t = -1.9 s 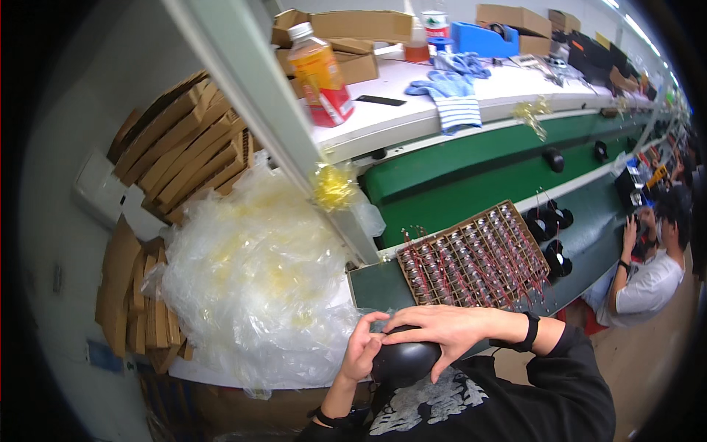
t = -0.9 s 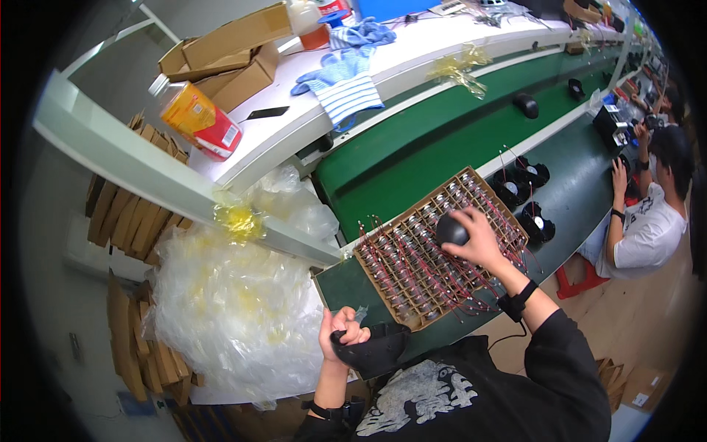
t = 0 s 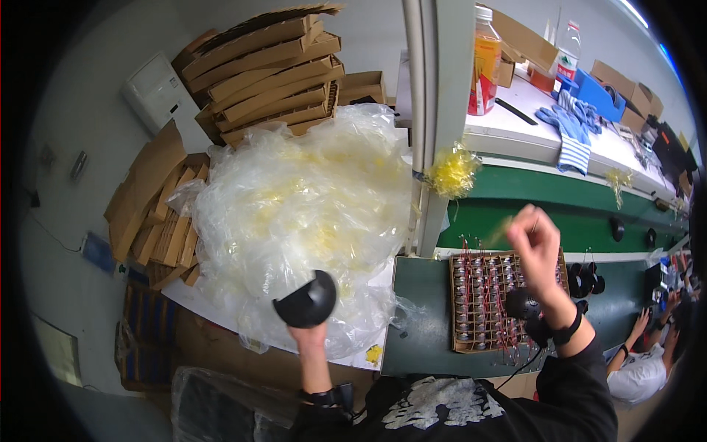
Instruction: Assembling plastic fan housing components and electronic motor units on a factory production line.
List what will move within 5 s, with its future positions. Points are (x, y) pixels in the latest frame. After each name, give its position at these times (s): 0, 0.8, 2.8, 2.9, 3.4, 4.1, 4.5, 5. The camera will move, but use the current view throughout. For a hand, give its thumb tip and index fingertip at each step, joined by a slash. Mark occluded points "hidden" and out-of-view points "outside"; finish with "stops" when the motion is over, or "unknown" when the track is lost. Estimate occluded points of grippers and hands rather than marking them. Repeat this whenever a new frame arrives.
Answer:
black half shell with perforated grille: (521, 304) (521, 304) (381, 356) (379, 358) (385, 363) (391, 366) stops
plain black half shell: (307, 302) (531, 280) (578, 223) stops
left hand: (289, 300)/(299, 284) (406, 285)/(428, 280) (377, 340)/(396, 343) (374, 341)/(393, 343) (381, 347)/(396, 348) (390, 350)/(401, 349) stops
right hand: (507, 228)/(510, 235) (452, 328)/(461, 282) (470, 349)/(474, 346) (468, 348)/(473, 345) (463, 339)/(469, 336) (468, 338)/(472, 336) (462, 341)/(465, 332) (465, 335)/(468, 333)

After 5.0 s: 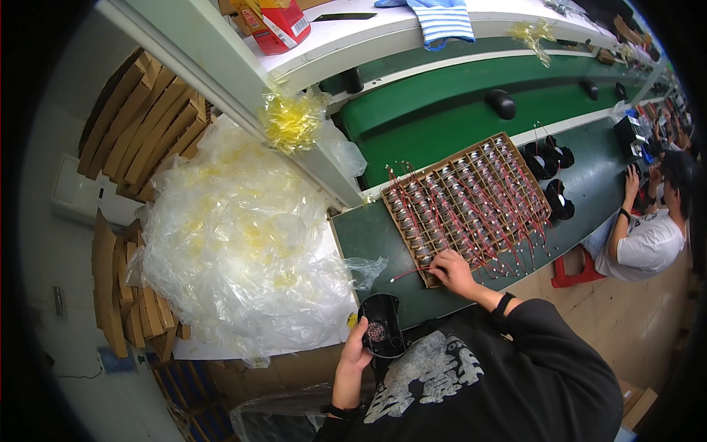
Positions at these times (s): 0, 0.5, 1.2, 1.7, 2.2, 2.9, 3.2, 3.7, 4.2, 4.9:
black half shell with perforated grille: (381, 326) (388, 315) (393, 290) (403, 285) (407, 309) (415, 320) (419, 318) (423, 312) (429, 300) (512, 247)
round metal driver unit with red wire: (435, 269) (461, 247) (437, 313) (425, 308) (412, 320) (419, 333) (426, 326) (438, 323) (442, 301) (538, 241)
left hand: (363, 317)/(377, 312) (368, 307)/(386, 300) (395, 317)/(396, 279) (395, 315)/(411, 277) (388, 326)/(410, 286) (387, 341)/(416, 291) (390, 335)/(423, 291) (393, 326)/(427, 288) (399, 307)/(430, 274) (481, 261)/(480, 241)
right hand: (433, 269)/(436, 266) (457, 228)/(453, 233) (424, 326)/(430, 290) (411, 327)/(430, 282) (435, 333)/(419, 317) (434, 337)/(426, 321) (437, 335)/(430, 317) (446, 329)/(446, 319) (478, 287)/(492, 268) (532, 263)/(525, 245)

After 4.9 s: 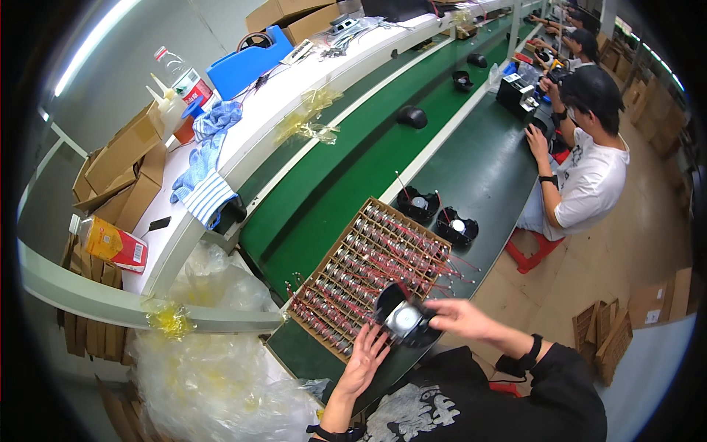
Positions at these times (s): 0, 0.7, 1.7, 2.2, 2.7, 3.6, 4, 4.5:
black half shell with perforated grille: (405, 316) (468, 204) hidden hidden hidden hidden hidden hidden
round metal driver unit with red wire: (404, 318) (467, 211) hidden hidden hidden hidden hidden hidden
left hand: (363, 353)/(371, 326) (329, 415)/(331, 405) outside outside outside outside outside outside
right hand: (431, 322)/(423, 304) (481, 198)/(480, 206) (245, 391)/(248, 386) (240, 437)/(249, 436) outside outside outside outside

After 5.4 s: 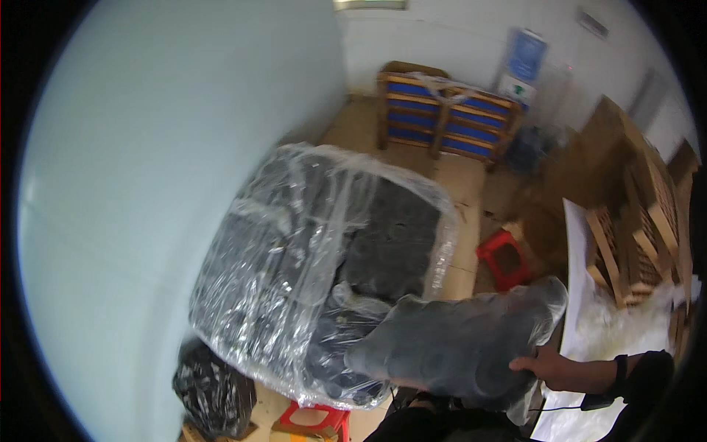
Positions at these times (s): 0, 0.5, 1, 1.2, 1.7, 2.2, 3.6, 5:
clear plastic bag of black round housings: (455, 345) (580, 390) hidden (634, 412) (589, 426) (599, 431) (598, 429) (597, 423)
left hand: (424, 356)/(443, 338) (521, 402)/(536, 399) (588, 408)/(590, 406) (612, 388)/(612, 387) (623, 337)/(618, 339) outside/(552, 441) (546, 440)/(553, 435) outside
right hand: (510, 364)/(515, 354) outside unknown

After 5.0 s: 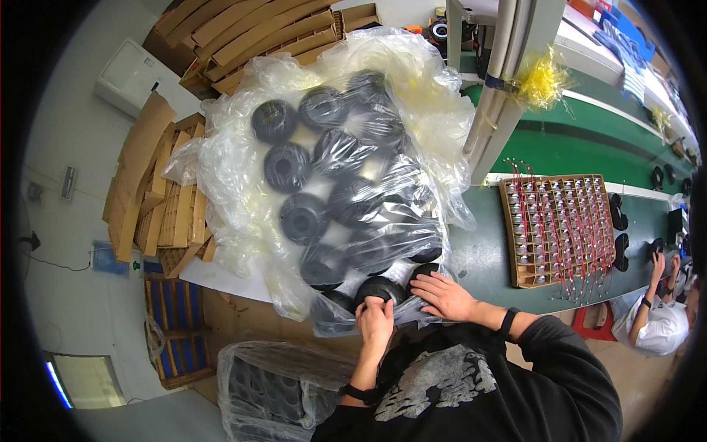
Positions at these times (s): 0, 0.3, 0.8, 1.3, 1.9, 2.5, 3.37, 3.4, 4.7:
black half shell with perforated grille: (381, 288) (373, 288) (396, 265) (497, 259) (562, 243) (543, 245) (520, 242) (520, 240) (588, 255)
plain black half shell: (378, 299) (366, 302) (386, 288) (498, 280) (576, 260) (554, 265) (524, 274) (525, 276) (571, 309)
strip of yellowish clear tape: hidden (378, 292) (408, 272) (512, 276) (582, 258) (569, 254) (535, 267) (537, 267) hidden
left hand: (392, 301)/(379, 301) (365, 312)/(357, 308) (391, 300)/(376, 289) (499, 299)/(475, 285) (572, 283)/(567, 274) (561, 282)/(554, 273) (502, 237)/(493, 222) (500, 234)/(491, 218) (541, 263)/(558, 275)
right hand: (423, 310)/(415, 291) (423, 311)/(415, 287) (428, 309)/(429, 282) (530, 285)/(532, 276) (590, 278)/(595, 259) (572, 267)/(579, 260) (532, 271)/(549, 269) (533, 270)/(552, 269) (612, 247)/(588, 231)

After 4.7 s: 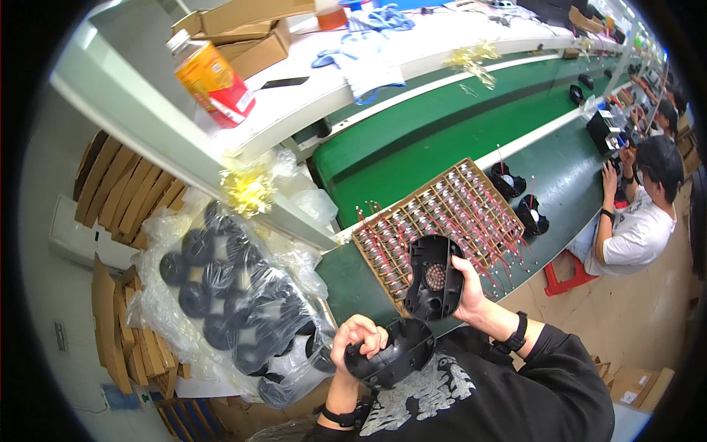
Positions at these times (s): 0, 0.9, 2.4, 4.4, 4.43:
black half shell with perforated grille: (434, 277) (446, 253) (446, 253) (347, 353) (345, 355)
plain black half shell: (391, 355) (323, 366) (513, 199) (431, 151) (431, 151)
left hand: (339, 325)/(373, 325) (284, 339)/(302, 343) (425, 295)/(429, 286) (337, 362)/(350, 339) (335, 366)/(347, 344)
right hand: (452, 261)/(419, 257) (383, 332)/(385, 327) (533, 197)/(507, 193) (432, 280)/(434, 276) (431, 280)/(432, 276)

